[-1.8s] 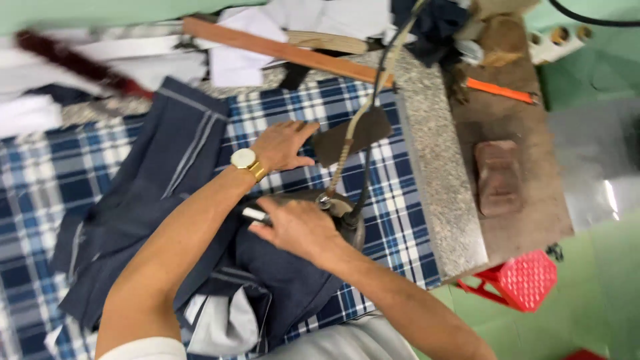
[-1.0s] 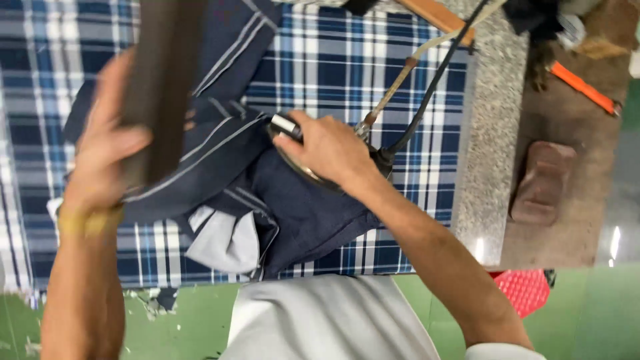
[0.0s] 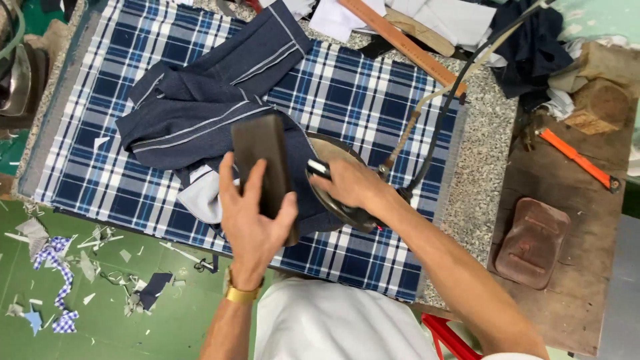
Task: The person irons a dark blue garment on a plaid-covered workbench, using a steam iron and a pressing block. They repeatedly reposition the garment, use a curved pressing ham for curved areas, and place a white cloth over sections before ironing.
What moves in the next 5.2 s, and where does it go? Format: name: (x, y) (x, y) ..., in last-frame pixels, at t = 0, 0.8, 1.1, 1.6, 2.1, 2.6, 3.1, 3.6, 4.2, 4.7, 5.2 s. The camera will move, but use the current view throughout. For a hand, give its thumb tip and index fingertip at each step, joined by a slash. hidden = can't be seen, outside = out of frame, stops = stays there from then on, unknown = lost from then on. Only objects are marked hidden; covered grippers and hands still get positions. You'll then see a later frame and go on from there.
steam iron with black handle: (352, 195) (543, 283) (566, 259) (550, 250) stops
dark rectangular pressing block: (265, 175) (362, 147) (426, 131) (401, 102) stops
dark blue trousers with white pockets: (220, 125) (220, 125) (220, 125) (232, 141) (233, 134) (228, 61) (281, 80) (284, 102) (285, 103) (285, 96) (284, 97)
left hand: (291, 195)/(263, 163) (363, 173)/(350, 148) (412, 158)/(423, 138) (294, 130)/(309, 124) (286, 128)/(282, 134) outside (243, 137)/(249, 133) (282, 166)/(290, 150) (304, 177)/(304, 148) (321, 122)/(297, 119) (260, 129)/(251, 120)
right hand: (303, 176)/(325, 185) (542, 250)/(541, 271) (579, 227)/(578, 251) (542, 234)/(531, 237) (309, 232)/(302, 241) (301, 83)/(302, 83) (366, 160)/(353, 145) (368, 184)/(362, 168) (332, 201)/(333, 178) (336, 205)/(337, 181) (337, 204)/(337, 180)

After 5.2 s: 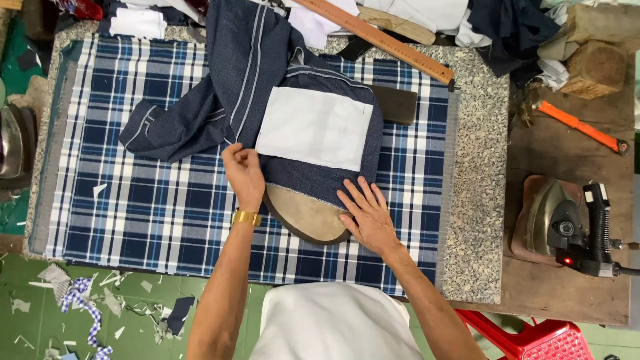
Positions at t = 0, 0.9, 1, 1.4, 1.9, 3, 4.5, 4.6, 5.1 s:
steam iron with black handle: (567, 228) (564, 230) (566, 227) (543, 258) (356, 221) (277, 178) (256, 177) (249, 180) (294, 221)
dark rectangular pressing block: (397, 105) (397, 105) (397, 105) (397, 105) (397, 105) (397, 105) (33, 90) (20, 113) (189, 184)
left hand: (250, 153)/(240, 146) (296, 209)/(290, 184) (296, 209)/(290, 184) (295, 209)/(289, 184) (291, 205)/(283, 178) (273, 63)/(275, 63) outside/(57, 67) (6, 126)/(59, 102) (219, 200)/(221, 172)
right hand: (339, 215)/(335, 192) (577, 217)/(590, 209) (578, 216)/(583, 212) (559, 237)/(565, 248) (338, 212)/(353, 194) (237, 196)/(249, 186) (222, 194)/(246, 184) (220, 194)/(244, 185) (276, 203)/(304, 205)

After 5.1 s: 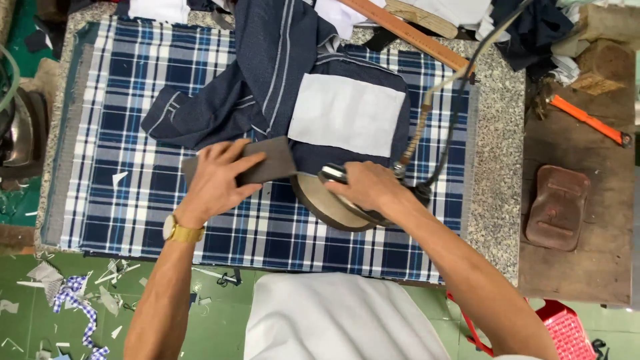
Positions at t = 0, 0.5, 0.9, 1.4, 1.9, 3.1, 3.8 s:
steam iron with black handle: (370, 195) (473, 258) (559, 268) (577, 222) (562, 223) (573, 218) (573, 218)
dark rectangular pressing block: (242, 165) (333, 176) (333, 174) (454, 171) (441, 109) stops
dark blue trousers with white pockets: (285, 100) (285, 100) (285, 100) (285, 100) (285, 100) (283, 104) (263, 100)
left hand: (260, 184)/(265, 156) (341, 197)/(355, 177) (334, 197)/(352, 172) (441, 186)/(478, 182) (447, 152)/(449, 149) (294, 211)/(295, 207) (283, 201)/(254, 144)
right hand: (325, 186)/(347, 189) (456, 222)/(475, 244) (558, 231)/(563, 265) (585, 188)/(589, 223) (577, 188)/(578, 212) (406, 154)/(390, 140) (246, 136)/(254, 113)

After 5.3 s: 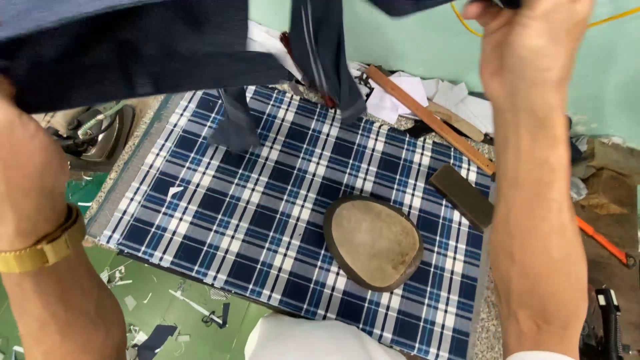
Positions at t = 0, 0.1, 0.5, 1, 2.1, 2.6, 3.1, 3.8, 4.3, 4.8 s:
dark blue trousers with white pockets: hidden (275, 58) (304, 162) (305, 161) (304, 159) (309, 171) (311, 170) (310, 166) stops
oval beige pressing ham: (373, 242) (373, 242) (373, 242) (381, 258) (400, 300) (361, 259) (359, 260) (347, 266) stops

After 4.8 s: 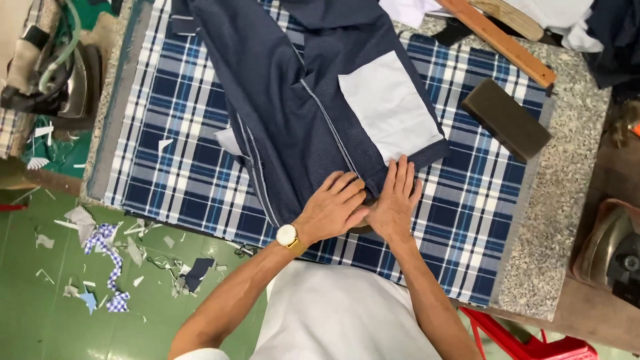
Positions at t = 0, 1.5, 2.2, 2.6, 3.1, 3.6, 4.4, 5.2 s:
steam iron with black handle: (618, 260) (618, 260) (618, 260) (618, 260) (618, 260) (618, 260) (639, 268) (471, 235)
left hand: (372, 211)/(366, 194) (359, 190)/(374, 184) (351, 200)/(361, 193) (353, 203)/(362, 193) (372, 191)/(379, 184) (359, 187)/(383, 185) (365, 190)/(385, 184) (378, 183)/(380, 184)
right hand: (376, 203)/(392, 159) (385, 204)/(377, 186) (385, 201)/(381, 183) (370, 189)/(379, 180) (373, 192)/(378, 185) (624, 241)/outside outside (460, 206)/(483, 201)

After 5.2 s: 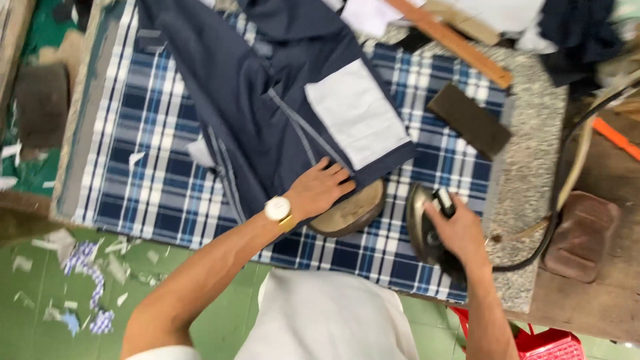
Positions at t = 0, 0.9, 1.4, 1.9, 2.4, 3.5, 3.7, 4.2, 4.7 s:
steam iron with black handle: (438, 232) (409, 256) (421, 250) (453, 222) (448, 233) (359, 215) (354, 206) (349, 194) (351, 183)
left hand: (346, 186)/(349, 187) (338, 192)/(345, 188) (337, 194)/(344, 189) (339, 194)/(348, 186) (337, 198)/(352, 184) (331, 194)/(341, 168) (317, 180)/(322, 161) (307, 174)/(312, 157) (292, 167)/(298, 151)
right hand: (426, 204)/(449, 199) (403, 226)/(424, 230) (421, 218)/(435, 227) (457, 185)/(469, 195) (435, 205)/(449, 207) (344, 205)/(363, 197) (340, 193)/(359, 189) (330, 176)/(352, 174) (332, 154)/(356, 157)

